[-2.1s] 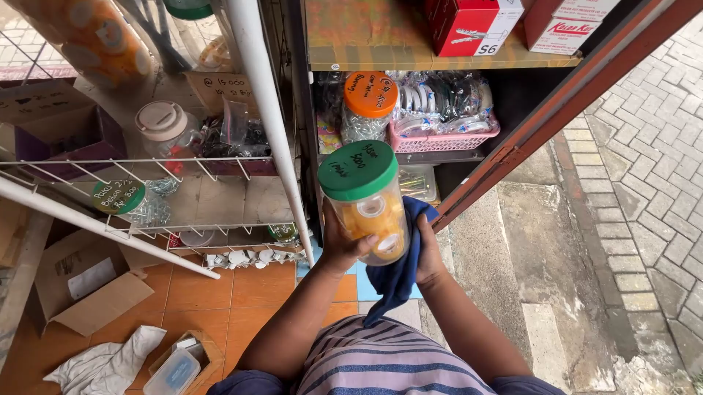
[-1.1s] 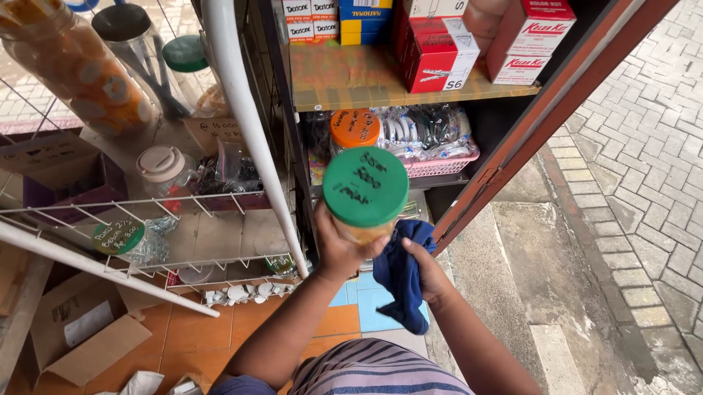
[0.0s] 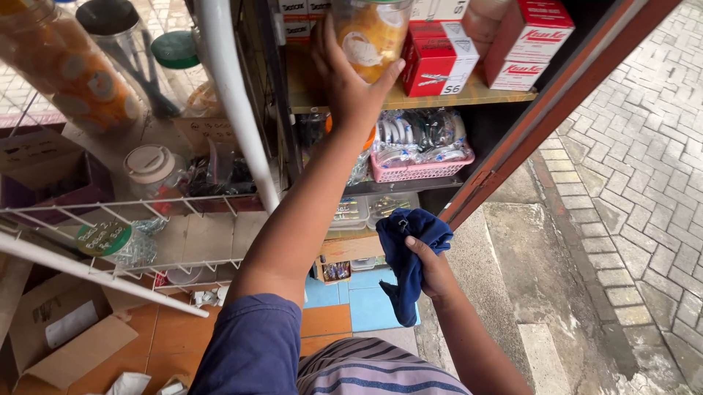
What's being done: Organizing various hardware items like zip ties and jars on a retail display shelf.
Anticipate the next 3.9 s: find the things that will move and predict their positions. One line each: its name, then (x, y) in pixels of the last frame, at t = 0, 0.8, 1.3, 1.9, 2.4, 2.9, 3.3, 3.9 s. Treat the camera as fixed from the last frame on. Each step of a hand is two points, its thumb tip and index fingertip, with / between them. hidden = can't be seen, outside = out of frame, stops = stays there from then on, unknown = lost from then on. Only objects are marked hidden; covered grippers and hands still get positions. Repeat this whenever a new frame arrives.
green-lidded jar of tape rolls: (370, 24) (366, 45) stops
blue cloth: (409, 255) (279, 249) (259, 249) (263, 247) (280, 245) (346, 328) (434, 255) (431, 264)
lidless jar of orange tape rolls: (68, 68) (68, 68) (64, 58) (49, 47) (17, 112) (296, 259) (370, 254) (365, 240)
left hand: (400, 61)/(329, 20) (140, 154)/(86, 147) (72, 37)/outside (40, 7)/outside outside (287, 316)/(224, 212) (378, 284)/(329, 214) (379, 263)/(336, 198)
right hand: (408, 239)/(401, 228) (276, 246)/(271, 226) (254, 256)/(257, 235) (257, 254)/(262, 234) (307, 206)/(271, 206) (360, 252)/(341, 247) (427, 251)/(430, 238) (398, 286)/(420, 252)

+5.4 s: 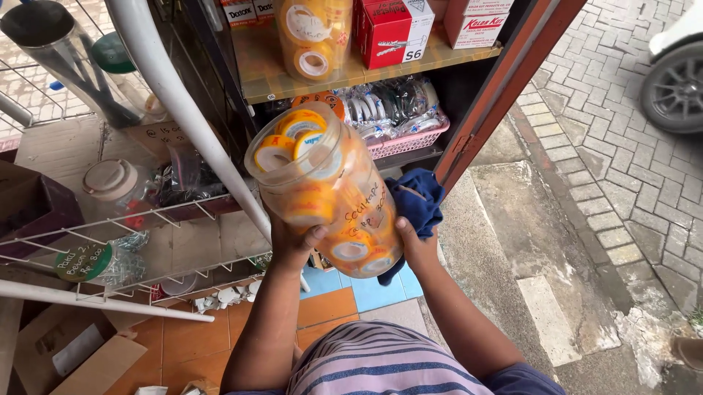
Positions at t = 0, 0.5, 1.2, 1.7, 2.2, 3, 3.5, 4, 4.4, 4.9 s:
blue cloth: (414, 205) (355, 178) (387, 311) (380, 287) (421, 189) (393, 297) (399, 264) (416, 199) (407, 170) (390, 291)
lidless jar of orange tape rolls: (327, 192) (321, 201) (335, 213) (373, 184) (351, 198) (338, 203) (368, 180) (350, 196) (346, 203) (349, 193)
left hand: (338, 227)/(277, 169) (343, 233)/(283, 177) (329, 259)/(310, 178) (357, 234)/(300, 177) (354, 251)/(317, 185) (323, 258)/(315, 183) (368, 247)/(325, 187) (364, 264)/(315, 197) (351, 276)/(332, 210) (347, 272)/(335, 200)
right hand: (388, 219)/(403, 192) (333, 229)/(339, 162) (390, 223)/(368, 218) (424, 213)/(390, 207) (391, 209)/(399, 171) (389, 186)/(367, 187) (412, 214)/(381, 209) (398, 197)/(402, 168) (409, 137)/(384, 128) (410, 208)/(372, 211)

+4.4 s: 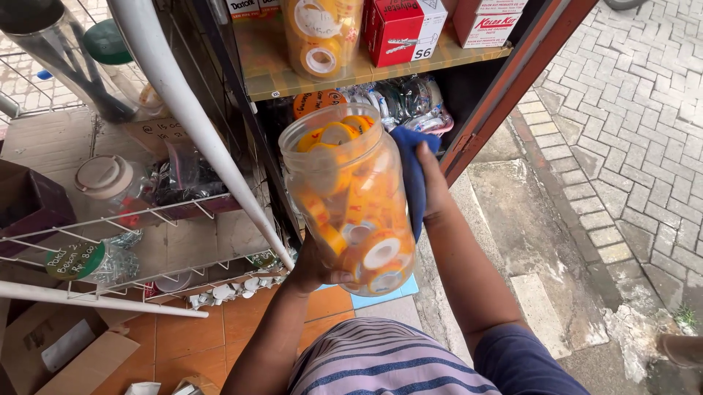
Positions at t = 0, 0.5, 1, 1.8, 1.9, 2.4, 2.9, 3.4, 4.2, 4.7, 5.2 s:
blue cloth: (414, 170) (393, 291) (439, 225) (403, 161) (397, 160) (436, 206) (391, 207) (312, 171) (288, 183) stops
lidless jar of orange tape rolls: (349, 202) (353, 192) (380, 197) (370, 231) (374, 233) (380, 235) (298, 252) (212, 286) (159, 255) outside outside
left hand: (354, 277)/(334, 209) (351, 273)/(339, 200) (384, 281)/(343, 211) (371, 294)/(360, 233) (371, 297)/(354, 231) (372, 294)/(349, 220) (321, 308)/(296, 265) (257, 325)/(215, 293) (215, 305)/(160, 276) outside outside
right hand: (419, 136)/(391, 126) (415, 208)/(375, 210) (434, 207)/(406, 199) (421, 163)/(383, 149) (413, 163)/(381, 148) (418, 200)/(419, 180) (387, 169)/(394, 164) (309, 170)/(327, 154) (247, 259)/(210, 211) outside outside

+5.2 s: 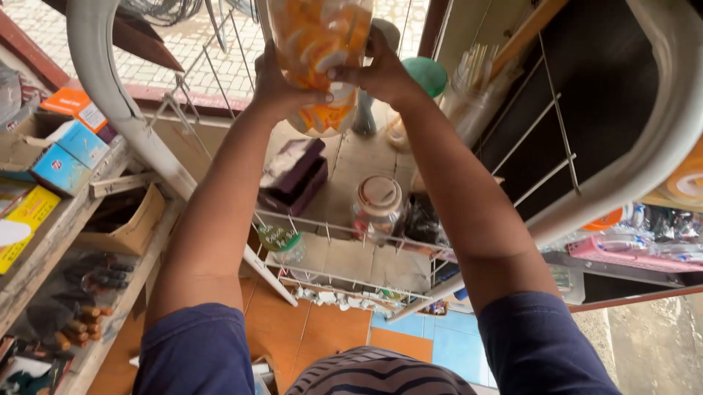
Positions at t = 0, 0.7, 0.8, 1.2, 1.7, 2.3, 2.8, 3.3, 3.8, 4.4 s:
lidless jar of orange tape rolls: (319, 57) (293, 55) (297, 63) (301, 70) (313, 62) (300, 74) stops
orange-lidded jar of metal parts: (599, 223) (599, 223) (599, 223) (599, 223) (599, 223) (562, 212) (582, 226) (596, 317) (399, 121) (309, 120)
open purple box: (294, 181) (294, 181) (294, 181) (294, 181) (294, 181) (294, 181) (294, 181) (291, 166) (274, 176) (268, 179)
left hand: (329, 96)/(280, 37) (305, 107)/(267, 67) (302, 111)/(269, 71) (301, 113)/(273, 76) (328, 73)/(279, 23) (530, 309)/(534, 297) (495, 296)/(497, 290) (314, 192)/(301, 173) (246, 183)/(248, 190) (314, 198)/(303, 188)
right hand: (329, 72)/(350, 26) (305, 84)/(328, 18) (310, 86)/(328, 28) (310, 98)/(328, 40) (334, 186)/(345, 123) (543, 220)/(595, 185) (566, 245)/(613, 213) (601, 376)/(658, 300) (387, 151)/(447, 74) (299, 132)/(315, 91)

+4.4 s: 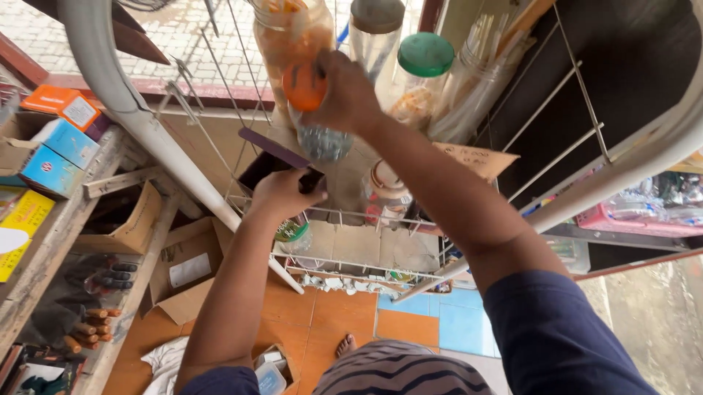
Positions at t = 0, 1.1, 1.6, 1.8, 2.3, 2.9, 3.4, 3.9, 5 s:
blue cloth: (524, 227) (524, 227) (524, 227) (524, 227) (524, 227) (524, 227) (524, 227) (524, 227) (500, 237)
orange-lidded jar of metal parts: (315, 110) (293, 111) stops
open purple box: (280, 173) (351, 185) stops
small clear jar with white lid: (388, 190) (389, 178) (353, 144) (343, 148) (335, 152) (379, 110) (478, 150) (466, 150) (475, 153)
box of black parts with price flap: (456, 189) (448, 189) (421, 183) (397, 178) (377, 176) (371, 181) (388, 177) stops
left hand: (324, 189)/(310, 179) (410, 190)/(388, 137) (372, 156)/(339, 95) (361, 161)/(328, 99) (352, 162)/(305, 97) (381, 125)/(345, 61) (491, 160)/(480, 105) (474, 139)/(464, 104) (479, 41)/(478, 41)
right hand: (305, 122)/(319, 78) (452, 160)/(452, 127) (423, 139)/(411, 140) (396, 133)/(385, 137) (384, 138)/(396, 100) (410, 192)/(397, 169) (459, 253)/(450, 231) (475, 263)/(469, 247) (499, 225)/(522, 197)

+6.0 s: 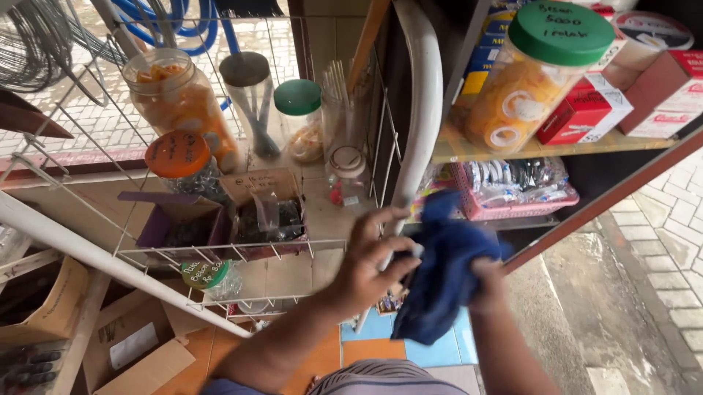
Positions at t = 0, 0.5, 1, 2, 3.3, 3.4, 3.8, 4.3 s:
blue cloth: (445, 269) (418, 302) (441, 326) (418, 297) (469, 280) (448, 284) (401, 321) (399, 326)
translucent glue stick: (393, 239) (384, 256) (345, 247) (401, 290) (459, 277) (450, 269) (392, 255) (339, 246)
left hand: (414, 252)/(412, 239) (378, 249)/(380, 241) (300, 217)/(306, 209) (401, 300)/(403, 302) (410, 329)/(414, 329) (406, 319)/(410, 323) (393, 269)/(405, 264) (339, 237)/(343, 232)
right hand: (468, 261)/(462, 235) (404, 306)/(406, 292) (433, 312)/(435, 300) (422, 278)/(417, 267) (483, 253)/(470, 246) (436, 269)/(432, 260) (379, 301)/(386, 286) (376, 314)/(380, 309)

